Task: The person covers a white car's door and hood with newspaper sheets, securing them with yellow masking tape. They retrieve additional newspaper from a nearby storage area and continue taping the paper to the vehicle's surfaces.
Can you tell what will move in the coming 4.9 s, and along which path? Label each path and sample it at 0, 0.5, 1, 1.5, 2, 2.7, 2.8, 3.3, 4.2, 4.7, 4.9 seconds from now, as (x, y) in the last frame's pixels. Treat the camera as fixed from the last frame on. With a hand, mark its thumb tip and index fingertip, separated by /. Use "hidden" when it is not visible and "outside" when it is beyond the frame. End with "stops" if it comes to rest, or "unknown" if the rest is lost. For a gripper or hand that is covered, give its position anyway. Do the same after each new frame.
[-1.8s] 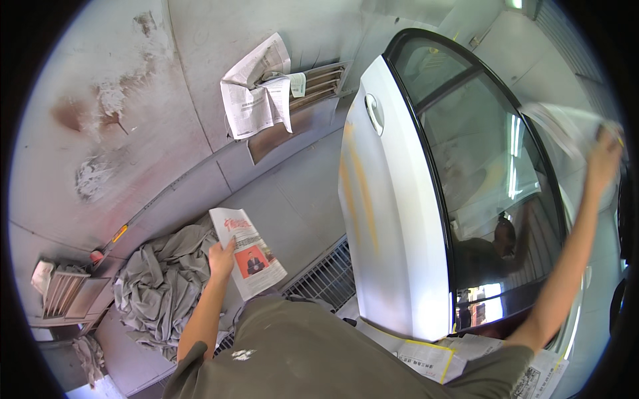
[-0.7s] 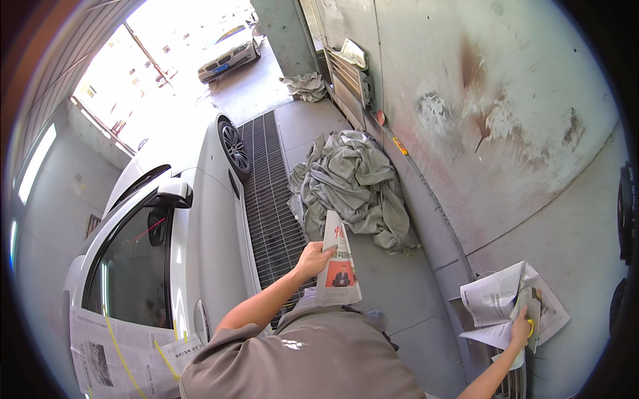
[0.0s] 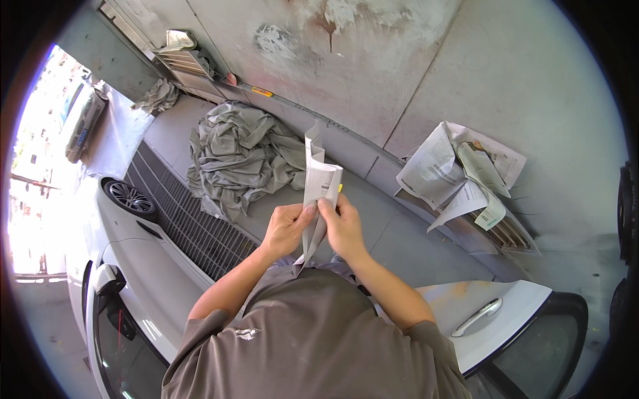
yellow masking tape roll: (339, 189) (297, 113) (338, 84) (290, 108) (242, 137) (426, 98) (451, 98) (536, 105) (593, 177) (580, 206) outside
newspaper sheet with two meeting photos: (319, 190) (242, 129) (231, 141) (224, 145) (224, 158) (232, 139) (242, 124) (248, 87) (251, 33) (256, 44) (264, 43)
left hand: (313, 205)/(308, 222) (252, 228)/(249, 236) (193, 147)/(192, 141) (210, 179)/(206, 154) (206, 180)/(211, 153) (186, 111)/(188, 122) (164, 92)/(171, 100) (126, 67)/(131, 76) (155, 3)/(161, 13) (233, 1)/outside (296, 14)/(288, 2)
right hand: (318, 204)/(316, 197) (297, 139)/(291, 136) (310, 92)/(328, 74) (224, 154)/(227, 152) (211, 163)/(217, 156) (275, 144)/(283, 137) (329, 140)/(335, 132) (512, 122)/(511, 117) (559, 147)/(562, 157) (554, 142)/(565, 148) (384, 29)/(350, 2)

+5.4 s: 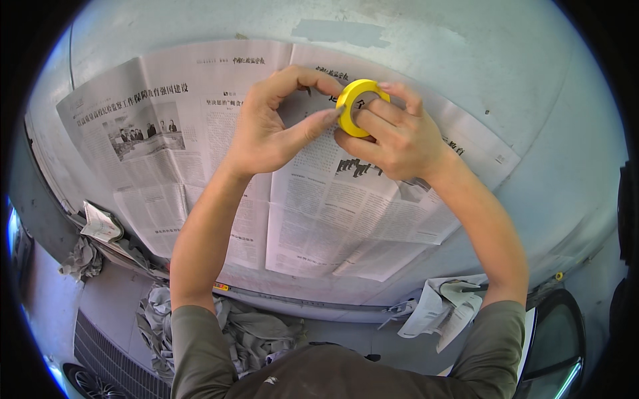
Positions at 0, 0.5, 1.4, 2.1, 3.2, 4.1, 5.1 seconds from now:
yellow masking tape roll: (363, 108) (363, 102) (468, 101) (472, 99) (534, 159) (486, 232) hidden
newspaper sheet with two meeting photos: (280, 165) (270, 159) (249, 170) (272, 168) (388, 190) (366, 185) (442, 275)
left hand: (332, 120)/(335, 90) (318, 88)/(312, 81) (104, 68)/(104, 72) (111, 65)/(108, 64) (468, 196)/(491, 161) (442, 165)/(469, 127) (413, 267)/(439, 252)
right hand: (356, 139)/(348, 142) (356, 130)/(330, 125) (456, 119)/(441, 95) (461, 118)/(439, 93) (517, 158)/(520, 149) (481, 226)/(487, 213) (405, 280)/(395, 298)

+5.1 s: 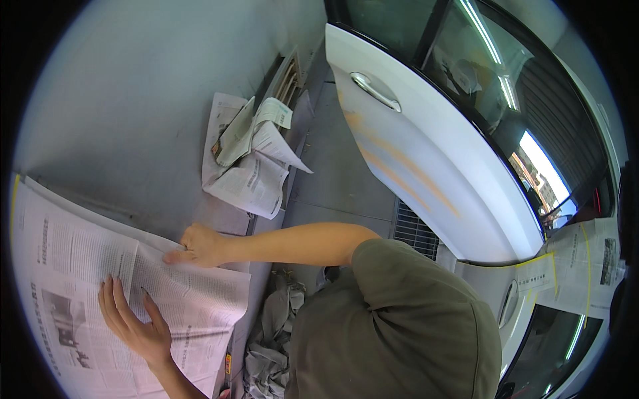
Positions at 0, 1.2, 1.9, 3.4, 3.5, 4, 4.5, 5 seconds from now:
newspaper sheet with two meeting photos: (125, 299) (76, 262) stops
newspaper sheet with rows of photos: hidden (307, 258) (94, 379) (87, 375) (85, 376) (89, 372) (77, 358) (66, 338)
left hand: (136, 296)/(112, 280) (249, 316)/(245, 317) unknown
right hand: (169, 263)/(199, 256) (212, 288)/(219, 272) unknown

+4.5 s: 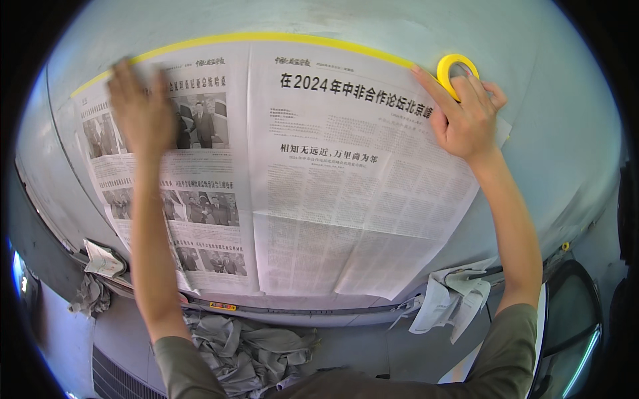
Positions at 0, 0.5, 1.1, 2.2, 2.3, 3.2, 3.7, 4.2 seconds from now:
yellow masking tape roll: (458, 77) (530, 119) (527, 127) outside outside outside hidden hidden
newspaper sheet with rows of photos: (260, 170) (330, 176) (347, 185) outside outside (508, 370) hidden hidden
left hand: (163, 84)/(142, 56) (409, 113)/(387, 50) (489, 150)/(504, 114) outside outside (536, 236)/(536, 230) unknown
right hand: (447, 102)/(415, 71) (514, 123)/(512, 103) (506, 125)/(507, 124) outside outside outside (510, 398)/(506, 394) (533, 379)/(532, 370)

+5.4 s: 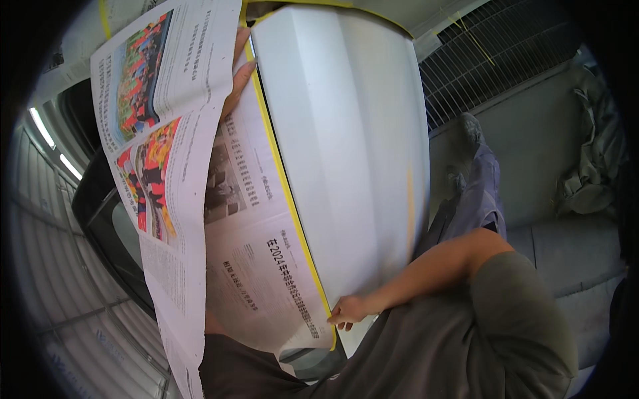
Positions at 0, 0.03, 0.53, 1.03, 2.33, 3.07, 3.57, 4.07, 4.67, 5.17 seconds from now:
yellow masking tape roll: hidden hidden hidden (349, 325) hidden hidden hidden hidden (114, 266) (376, 137)
newspaper sheet with rows of photos: (205, 199) (207, 204) (219, 248) (236, 284) (343, 345) (242, 323) (236, 297) (243, 293) (198, 289) (138, 245)
left hand: (249, 65)/(249, 31) (250, 67)/(250, 33) (269, 129)/(261, 90) (302, 221)/(293, 191) (343, 330)/(338, 322) (221, 342)/(223, 337) (232, 344)/(233, 341) (241, 342)/(235, 342) (212, 267)/(190, 242) (159, 169)/(149, 142)
right hand: (326, 323)/(330, 326) (326, 323)/(329, 326) (320, 316)/(324, 323) (324, 312)/(324, 317) (207, 379)/(155, 355) (160, 326)/(143, 333) (122, 289)/(117, 306) (128, 297)/(123, 315) (185, 290)/(158, 321) (364, 142)/(363, 123)

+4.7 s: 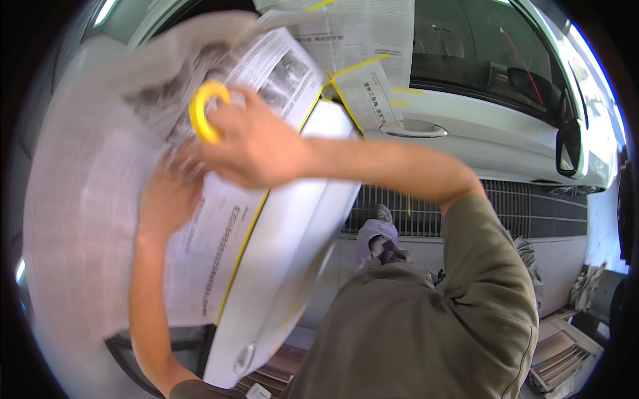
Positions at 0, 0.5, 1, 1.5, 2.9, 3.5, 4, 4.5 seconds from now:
yellow masking tape roll: (210, 112) (328, 182) (338, 184) (333, 176) (339, 174) (323, 152) (299, 133) (308, 118)
newspaper sheet with rows of photos: (165, 190) (190, 121) (194, 95) (208, 134) (195, 148) (174, 145) (169, 140) (145, 162)
left hand: (188, 184)/(200, 156) (231, 106)/(242, 91) (298, 111)/(312, 100) (303, 114)/(299, 105) (291, 121)/(290, 100) (175, 76)/(196, 55) (157, 197)/(165, 160) (55, 194)/(39, 177)
right hand: (221, 165)/(189, 162) (321, 181)/(326, 173) (330, 172)/(335, 173) (325, 161)/(326, 165) (331, 158)/(332, 162) (311, 138)/(306, 124) (288, 121)/(295, 93) (295, 112)/(290, 87)

